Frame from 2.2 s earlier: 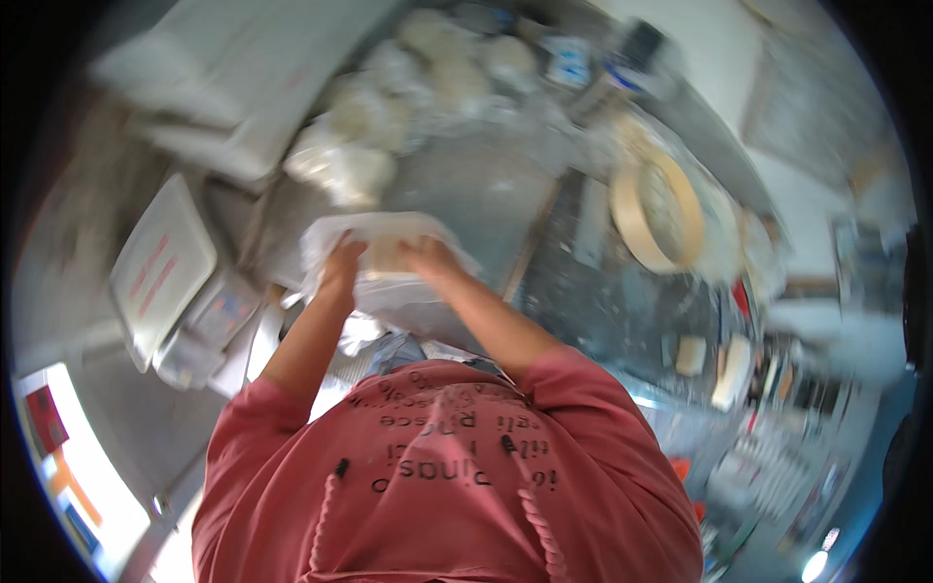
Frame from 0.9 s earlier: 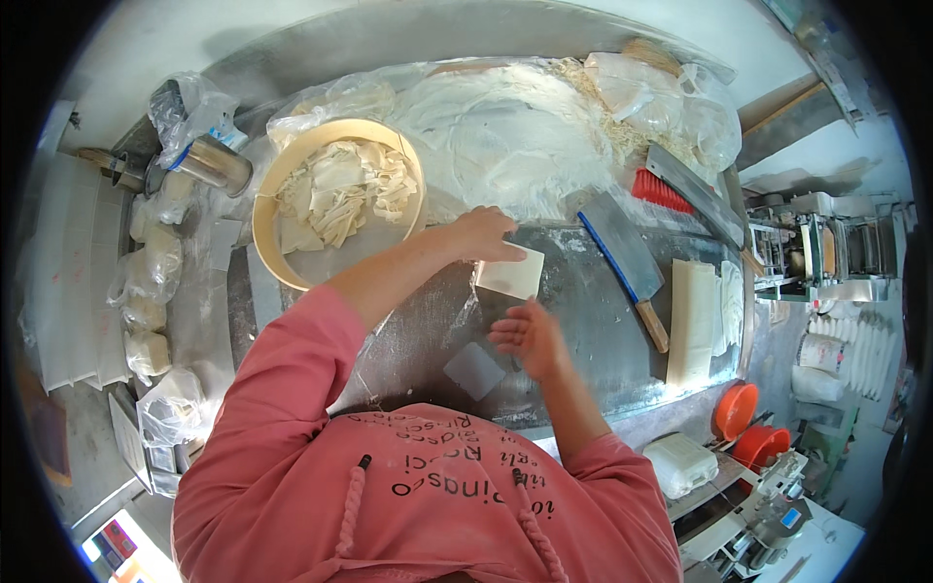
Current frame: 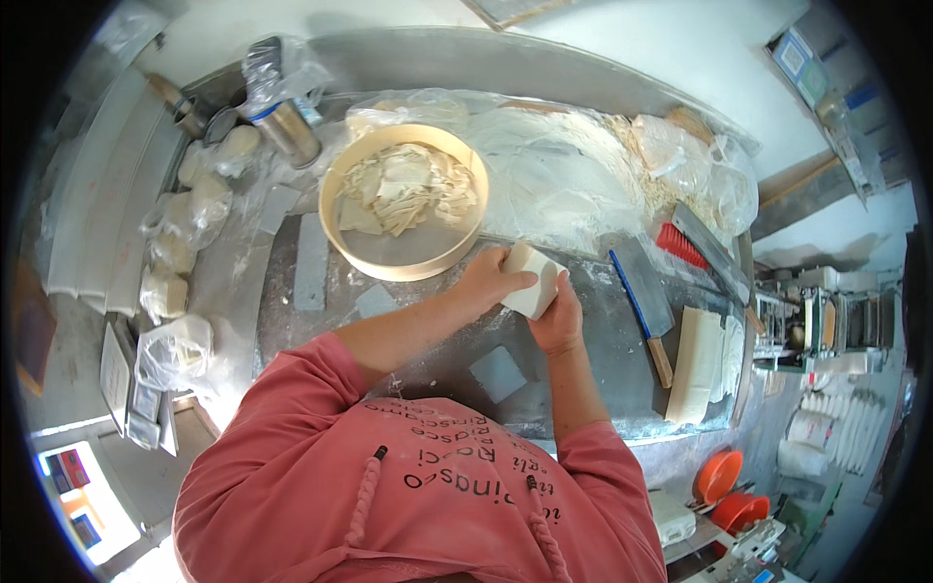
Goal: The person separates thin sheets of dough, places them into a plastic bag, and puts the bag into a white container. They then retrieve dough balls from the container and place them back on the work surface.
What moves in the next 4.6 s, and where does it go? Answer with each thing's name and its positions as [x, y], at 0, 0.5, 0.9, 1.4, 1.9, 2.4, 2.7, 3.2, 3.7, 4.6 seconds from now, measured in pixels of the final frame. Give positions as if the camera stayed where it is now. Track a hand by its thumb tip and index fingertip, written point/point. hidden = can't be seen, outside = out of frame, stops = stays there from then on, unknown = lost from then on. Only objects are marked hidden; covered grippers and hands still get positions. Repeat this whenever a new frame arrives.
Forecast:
stack of square dough sheets: [531, 281] [423, 356] [400, 393] [261, 464] [139, 396] [150, 362] [139, 360] [132, 384] hidden hidden
translucent plastic bag with dough sheets: [175, 353] [175, 353] [175, 353] [175, 353] [175, 353] [175, 353] [172, 349] [160, 365] [158, 361] [180, 353]
left hand: [531, 279]/[520, 258] [413, 275]/[461, 274] [398, 296]/[436, 300] [288, 370]/[280, 317] [170, 357]/[193, 345] [179, 330]/[189, 327] [186, 344]/[182, 337] [144, 337]/[152, 344] [132, 322]/[139, 324] [168, 309]/[166, 306]
right hand: [563, 270]/[534, 261] [460, 279]/[467, 280] [464, 283]/[455, 283] [348, 314]/[329, 299] [184, 336]/[206, 325] [185, 323]/[199, 308] [192, 339]/[196, 311] [225, 324]/[221, 316] [215, 309]/[210, 301] [194, 293]/[194, 295]

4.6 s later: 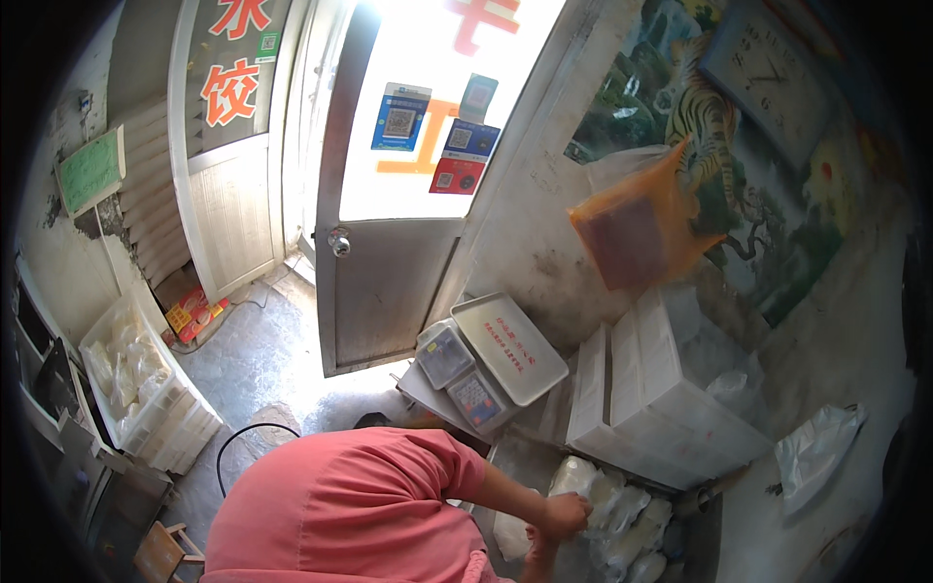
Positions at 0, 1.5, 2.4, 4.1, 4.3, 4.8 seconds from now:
translucent plastic bag with dough sheets: [522, 531] [534, 466] [544, 481] stops
left hand: [569, 536]/[570, 527] [529, 434]/[523, 446] outside outside outside outside
right hand: [554, 522]/[551, 516] [520, 534]/[518, 529] unknown

